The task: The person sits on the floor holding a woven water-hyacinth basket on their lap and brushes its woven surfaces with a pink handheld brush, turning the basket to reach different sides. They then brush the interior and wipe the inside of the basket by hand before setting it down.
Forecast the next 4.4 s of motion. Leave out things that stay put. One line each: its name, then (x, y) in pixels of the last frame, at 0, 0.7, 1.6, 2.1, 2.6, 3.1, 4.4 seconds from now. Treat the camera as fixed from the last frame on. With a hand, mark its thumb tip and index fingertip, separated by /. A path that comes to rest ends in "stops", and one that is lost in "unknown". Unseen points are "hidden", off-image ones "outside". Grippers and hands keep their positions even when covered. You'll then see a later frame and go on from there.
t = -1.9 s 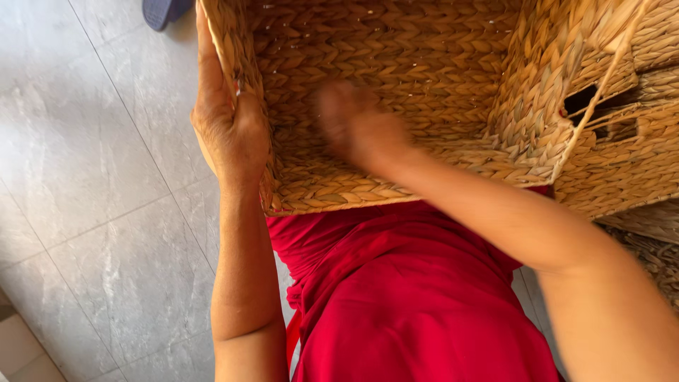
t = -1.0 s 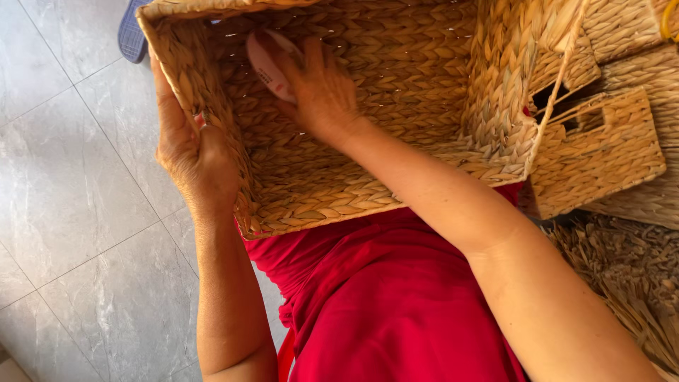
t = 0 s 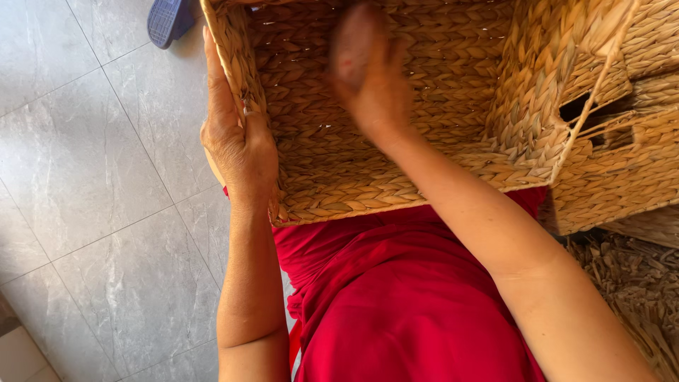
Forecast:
pink oval scrub brush: (354, 45) (479, 36) (452, 78) (348, 114) (391, 99) (476, 42) (276, 77)
larger woven rectangular basket: (398, 74) (403, 72) (390, 87) (392, 88) (383, 88) (390, 86) (398, 73)
left hand: (245, 110)/(201, 42) (247, 126)/(205, 49) (257, 124)/(221, 67) (246, 123)/(207, 64) (240, 129)/(199, 60) (250, 136)/(205, 53) (243, 97)/(196, 30)
right hand: (327, 81)/(372, 15) (445, 68)/(504, 5) (426, 119)/(470, 43) (347, 142)/(349, 85) (380, 134)/(399, 69) (444, 76)/outside (278, 91)/(282, 39)

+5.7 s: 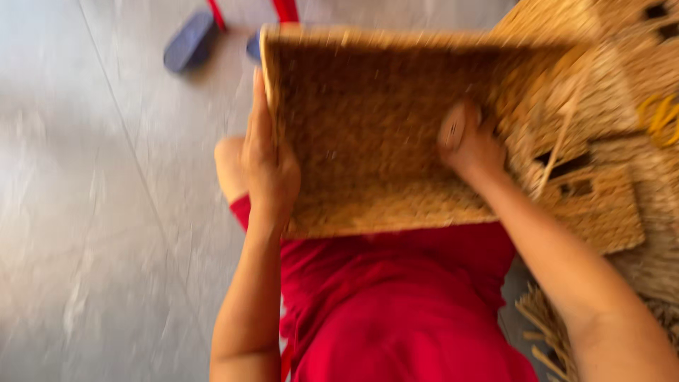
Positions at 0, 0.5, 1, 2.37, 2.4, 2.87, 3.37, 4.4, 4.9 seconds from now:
pink oval scrub brush: (456, 127) (321, 153) (390, 147) (461, 107) (459, 111) (435, 153) (560, 156) (467, 94) (486, 107)
larger woven rectangular basket: (408, 127) (405, 117) (398, 131) (388, 137) (389, 135) (348, 137) (337, 96) hidden hidden
left hand: (274, 139)/(254, 81) (269, 145)/(249, 82) (270, 145)/(253, 91) (269, 135)/(244, 86) (269, 134)/(243, 88) (234, 166)/(241, 155) (240, 170)/(229, 161) unknown
right hand: (441, 142)/(463, 99) (324, 175)/(324, 132) (382, 158)/(396, 119) (437, 133)/(474, 83) (433, 137)/(468, 88) (420, 177)/(474, 123) (561, 179)/(599, 159) (479, 92)/(491, 94) (507, 107)/(507, 101)

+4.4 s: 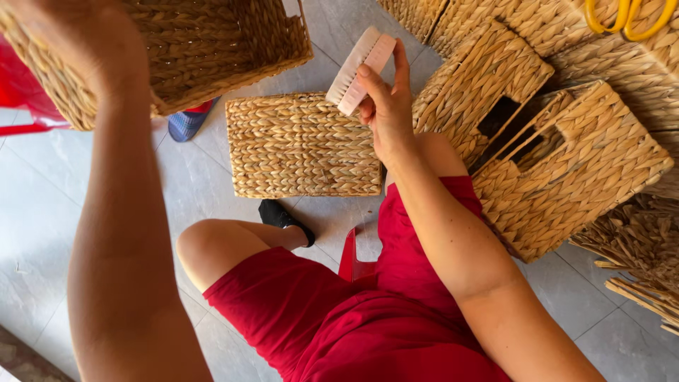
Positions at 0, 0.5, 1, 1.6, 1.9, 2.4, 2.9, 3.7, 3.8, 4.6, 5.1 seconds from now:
pink oval scrub brush: (361, 70) (386, 79) (362, 81) (582, 131) (585, 161) (566, 160) (572, 154) (580, 136) (577, 130) (509, 120) (521, 111)
smaller woven rectangular basket: (480, 90) (480, 90) (480, 90) (480, 90) (480, 90) (497, 95) (454, 92) (325, 129) (259, 149) (322, 254) (328, 227)
right hand: (363, 72)/(396, 42) (404, 71)/(411, 50) (381, 71)/(388, 48) (560, 149)/(636, 138) (561, 160)/(661, 168) (539, 161)/(642, 149) (549, 153)/(647, 145) (562, 130)/(667, 124) (564, 126)/(666, 117) (502, 146)/(528, 97) (521, 126)/(585, 72)

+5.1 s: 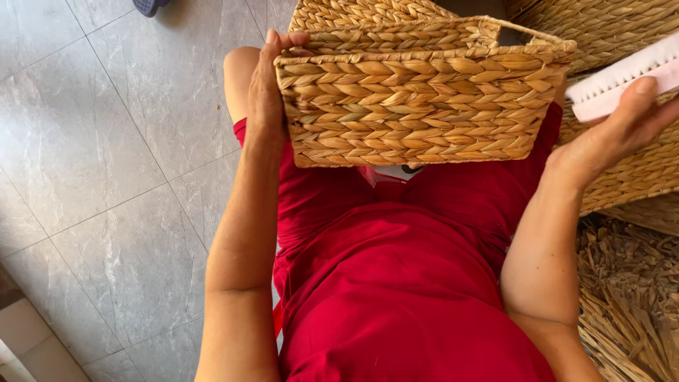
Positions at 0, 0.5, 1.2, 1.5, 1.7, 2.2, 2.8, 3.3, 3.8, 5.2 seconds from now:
pink oval scrub brush: (626, 80) (333, 97) (299, 90) (505, 69) (583, 83) (355, 129) (353, 124) (590, 76) (299, 102) (508, 66)
smaller woven rectangular basket: (419, 98) (432, 92) (428, 88) (422, 94) (427, 93) (426, 93) (427, 90) (434, 90) (428, 84) (419, 84)
left hand: (268, 36)/(303, 37) (268, 34)/(304, 34) (268, 30)/(308, 28) (275, 45)/(308, 36) (284, 43)/(314, 29) (272, 40)/(306, 32) (272, 35)/(307, 26) (278, 37)/(310, 30) (285, 35)/(309, 27) (292, 20)/(316, 12)
right hand: (631, 85)/outside (338, 132)/(345, 80) (307, 119)/(320, 57) (481, 102)/(527, 49) (533, 113)/(607, 68) (353, 156)/(371, 108) (354, 145)/(373, 94) (543, 98)/(620, 53) (303, 132)/(307, 68) (472, 89)/(543, 36)

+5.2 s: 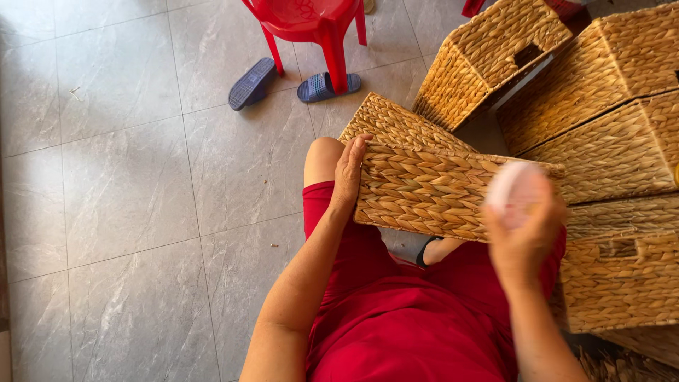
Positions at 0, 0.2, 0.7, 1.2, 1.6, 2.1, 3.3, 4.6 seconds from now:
pink oval scrub brush: (515, 194) (389, 200) (538, 223) (356, 217) (539, 228) (379, 210) (545, 223) (362, 212)
smaller woven rectangular basket: (451, 193) (457, 194) (439, 198) (431, 190) (426, 198) (422, 194) (411, 194) (418, 190)
left hand: (358, 138)/(373, 135) (355, 134)/(371, 131) (348, 147)/(364, 143) (327, 146)/(353, 144) (335, 150)/(354, 147) (322, 149)/(345, 144) (325, 151)/(342, 147) (319, 148)/(335, 143)
right hand: (486, 206)/(539, 178) (381, 217)/(404, 172) (502, 229)/(557, 201) (348, 243)/(361, 198) (494, 236)/(552, 209) (370, 234)/(392, 194) (498, 223)/(563, 208) (353, 232)/(370, 194)

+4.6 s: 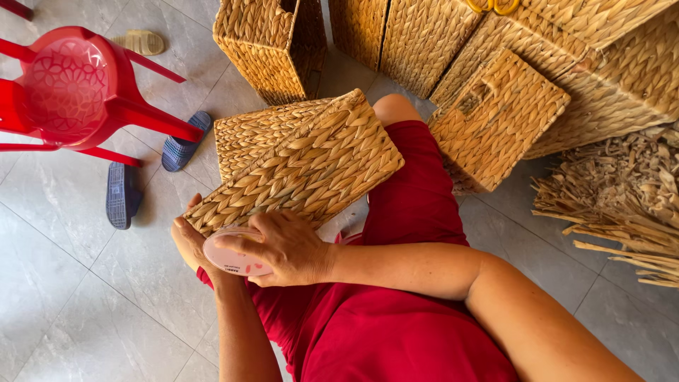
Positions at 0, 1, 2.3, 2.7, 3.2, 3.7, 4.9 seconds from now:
pink oval scrub brush: (240, 251) (273, 216) (300, 195) (365, 125) (255, 210) (394, 97) (243, 252)
smaller woven rectangular basket: (297, 175) (307, 174) (310, 167) (311, 170) (314, 164) (321, 164) (313, 167)
left hand: (173, 223)/(196, 198) (185, 211)/(206, 186) (192, 198)/(210, 176) (195, 200)/(212, 178) (192, 196)/(211, 175) (203, 196)/(220, 176) (194, 205)/(212, 181)
right hand: (254, 269)/(225, 237) (287, 231)/(262, 200) (305, 217)/(294, 171) (358, 153)/(358, 102) (268, 226)/(246, 177) (378, 122)/(397, 71) (263, 265)/(230, 227)

